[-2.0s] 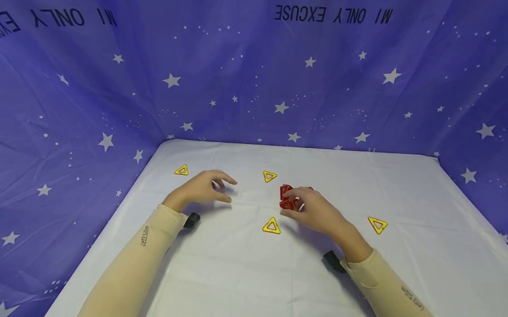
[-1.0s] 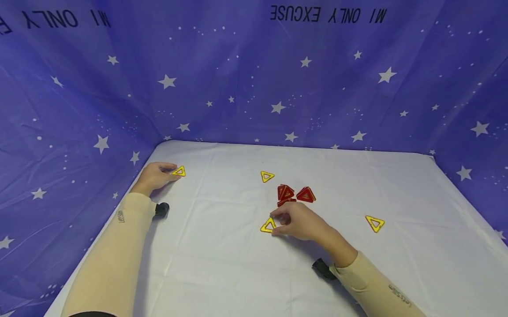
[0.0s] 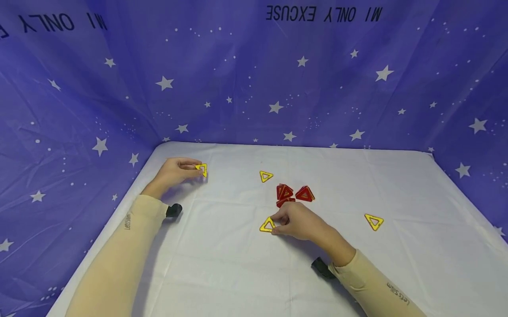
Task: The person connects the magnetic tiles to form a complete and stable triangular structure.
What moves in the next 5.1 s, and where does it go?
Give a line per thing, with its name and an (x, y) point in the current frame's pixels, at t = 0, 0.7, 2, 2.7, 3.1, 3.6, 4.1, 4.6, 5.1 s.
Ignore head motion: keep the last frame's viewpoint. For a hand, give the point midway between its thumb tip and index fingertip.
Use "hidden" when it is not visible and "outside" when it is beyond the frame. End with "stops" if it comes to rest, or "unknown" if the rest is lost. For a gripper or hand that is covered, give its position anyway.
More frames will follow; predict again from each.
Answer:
yellow and red triangular magnetic tile: (202, 170) (250, 202) (265, 222) (265, 222) (265, 222) (265, 222) (267, 222) (271, 224) (275, 227)
yellow and red triangular magnetic tile: (268, 225) (267, 225) (268, 225) (270, 226) (269, 227) (270, 227) (272, 227) (275, 229) (279, 233)
yellow and red triangular magnetic tile: (374, 222) (374, 222) (374, 222) (374, 222) (374, 221) (372, 220) (359, 218) (327, 221) (296, 227)
left hand: (199, 168) (249, 202) (264, 225) (265, 226) (265, 227) (265, 227) (267, 228) (271, 229) (275, 232)
right hand: (270, 228) (270, 227) (273, 227) (369, 199) (378, 220) (378, 221) (365, 213) (327, 214) (295, 225)

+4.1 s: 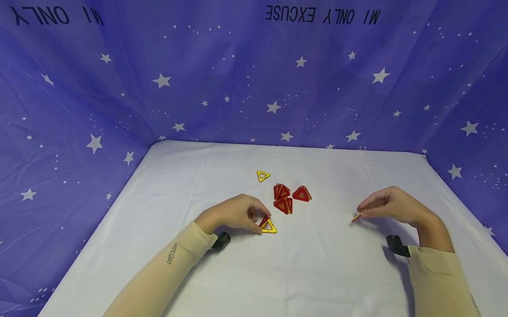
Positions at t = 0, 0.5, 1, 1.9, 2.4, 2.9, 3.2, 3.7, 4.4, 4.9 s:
yellow and red triangular magnetic tile: (264, 222) (268, 223) (273, 227) (275, 226) (276, 227) (276, 228) (275, 228) (271, 230) stops
yellow and red triangular magnetic tile: (269, 227) (272, 229) (277, 233) (278, 232) (280, 234) (279, 232) (280, 232) (277, 229) stops
yellow and red triangular magnetic tile: (356, 218) (324, 221) (294, 227) (283, 227) (283, 227) (282, 228) (282, 227) (273, 224) stops
left hand: (264, 228) (268, 229) (273, 232) (275, 231) (276, 232) (276, 233) (274, 230) (268, 230) stops
right hand: (361, 213) (324, 214) (292, 225) (283, 229) (281, 230) (285, 234) (287, 233) (283, 210) (269, 173) (266, 175)

